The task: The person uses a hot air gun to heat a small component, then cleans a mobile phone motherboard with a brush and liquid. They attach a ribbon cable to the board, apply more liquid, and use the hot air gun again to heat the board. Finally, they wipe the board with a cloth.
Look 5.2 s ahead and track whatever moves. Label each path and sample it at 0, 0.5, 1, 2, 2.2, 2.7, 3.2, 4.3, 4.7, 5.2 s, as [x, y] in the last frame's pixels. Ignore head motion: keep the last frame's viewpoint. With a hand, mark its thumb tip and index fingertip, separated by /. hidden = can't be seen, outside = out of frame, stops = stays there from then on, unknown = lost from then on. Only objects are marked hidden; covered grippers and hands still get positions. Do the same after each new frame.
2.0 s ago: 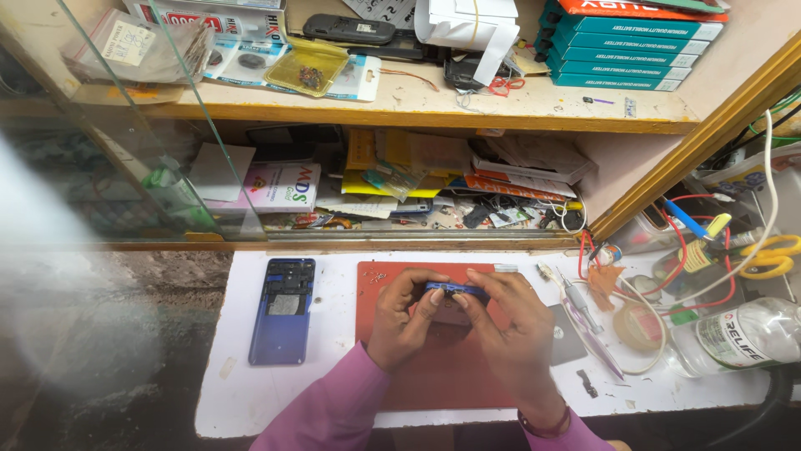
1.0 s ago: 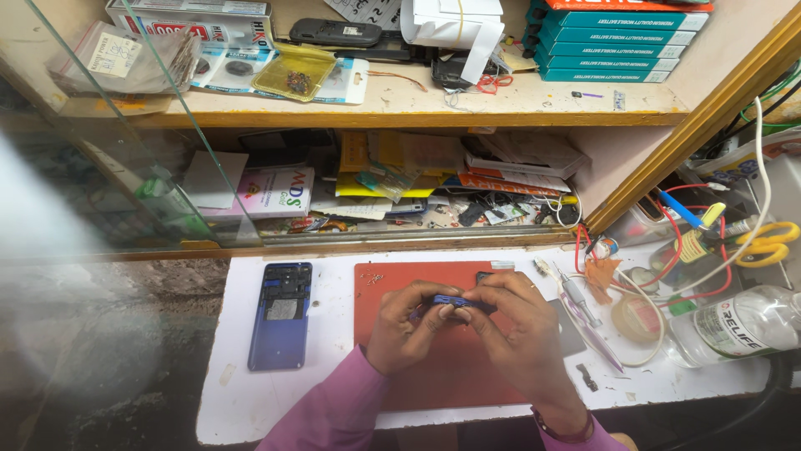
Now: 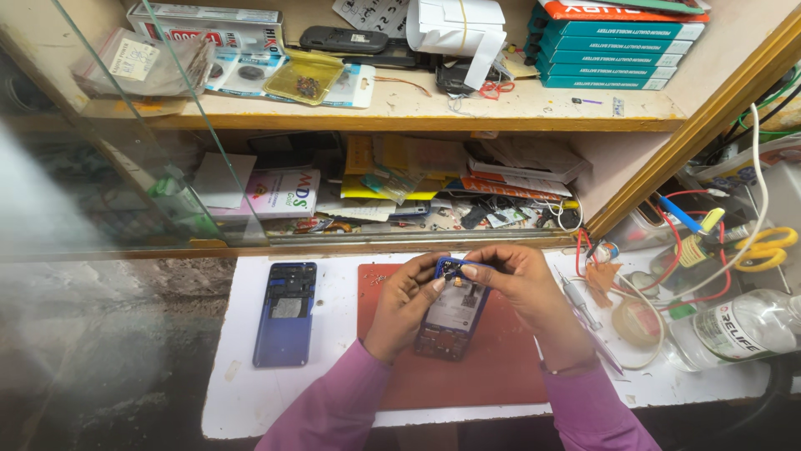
left hand: [441, 282]/[447, 255] [439, 272]/[435, 246] [436, 269]/[435, 252] [441, 287]/[443, 279] [444, 290]/[445, 280] [446, 292]/[446, 282] [430, 271]/[428, 268] [424, 265]/[425, 263] stops
right hand: [472, 269]/[466, 260] [462, 263]/[457, 251] [457, 265]/[452, 254] [467, 295]/[466, 276] [463, 299]/[465, 280] [461, 296]/[467, 285] [467, 287]/[473, 264] [468, 268]/[462, 261] [466, 265]/[464, 259] [463, 263]/[461, 255]

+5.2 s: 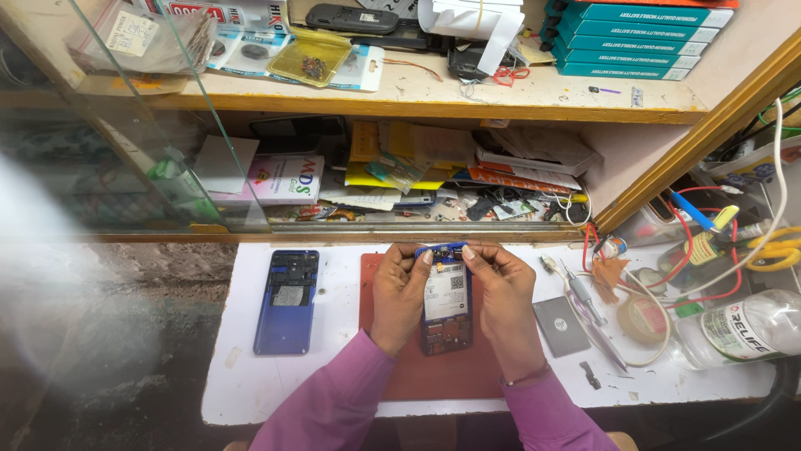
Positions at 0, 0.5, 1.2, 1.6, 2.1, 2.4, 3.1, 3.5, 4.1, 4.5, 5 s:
right hand: [468, 254]/[465, 246] [466, 252]/[475, 248] [460, 253]/[460, 244] [451, 266]/[447, 249] [458, 269]/[448, 257] [457, 276]/[445, 257] [459, 257]/[462, 231] [454, 258]/[456, 234] [451, 260]/[449, 235] [454, 259]/[454, 233] [453, 260]/[455, 245]

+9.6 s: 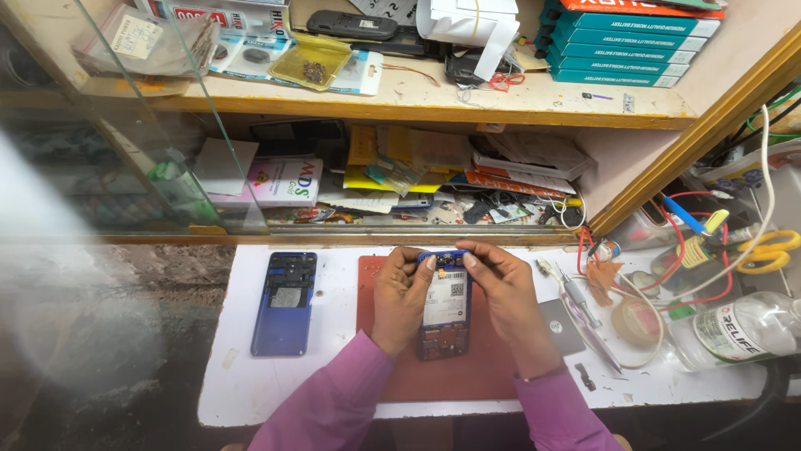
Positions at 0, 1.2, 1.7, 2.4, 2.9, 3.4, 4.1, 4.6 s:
right hand: [466, 260]/[458, 246] [466, 262]/[464, 250] [463, 262]/[462, 250] [455, 258]/[453, 255] [458, 263]/[453, 247] [446, 278]/[452, 255] [447, 262]/[453, 252] [446, 262]/[453, 249]

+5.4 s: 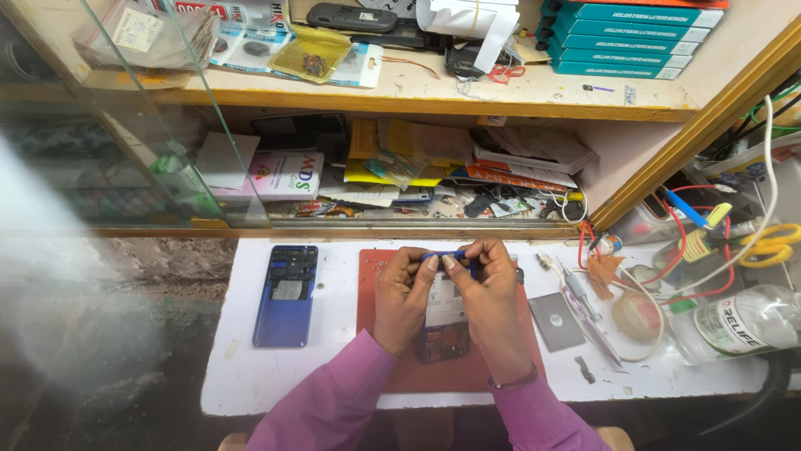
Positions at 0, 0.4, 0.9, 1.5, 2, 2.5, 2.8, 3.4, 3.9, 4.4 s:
opened blue phone with exposed battery and board: [443, 307] [443, 304] [443, 307] [447, 309] [467, 306] [446, 341] [446, 338] stops
left hand: [434, 260]/[435, 261] [428, 260]/[432, 257] [442, 266]/[435, 266] [447, 272]/[444, 265] [452, 370]/[436, 273] [422, 379]/[421, 311] [424, 380]/[420, 305] [418, 381]/[413, 310] [413, 371]/[407, 319] [418, 385]/[404, 347]
right hand: [446, 259]/[465, 253] [452, 276]/[460, 250] [448, 288]/[453, 266] [458, 289]/[465, 268] [481, 303]/[504, 291] [513, 348]/[517, 324] [505, 344]/[494, 325] [501, 350]/[488, 328] [523, 342]/[515, 321] [611, 365]/[620, 354]

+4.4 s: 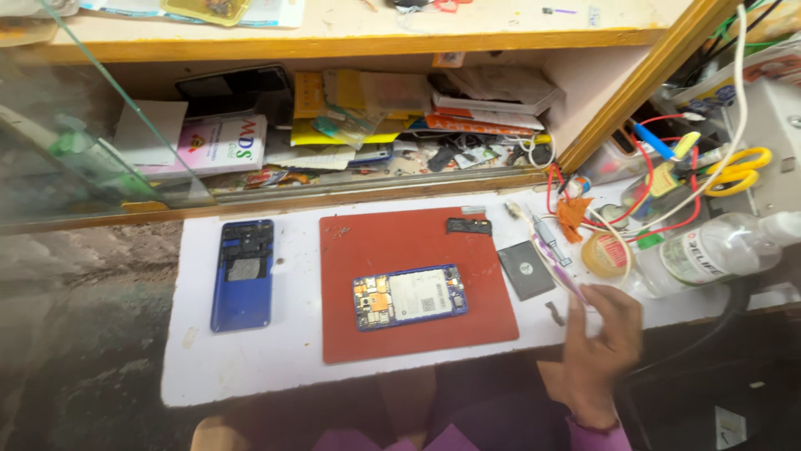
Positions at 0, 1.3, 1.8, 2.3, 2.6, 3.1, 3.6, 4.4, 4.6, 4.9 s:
purple and white toothbrush: [548, 257] [548, 257] [548, 257] [548, 257] [548, 257] [548, 257] [548, 257] [548, 257] [548, 257] [541, 239]
thin black cable: hidden hidden hidden hidden hidden hidden [416, 284] [428, 240] [420, 235] [420, 235]
right hand: [581, 304]/[591, 292] outside outside outside unknown

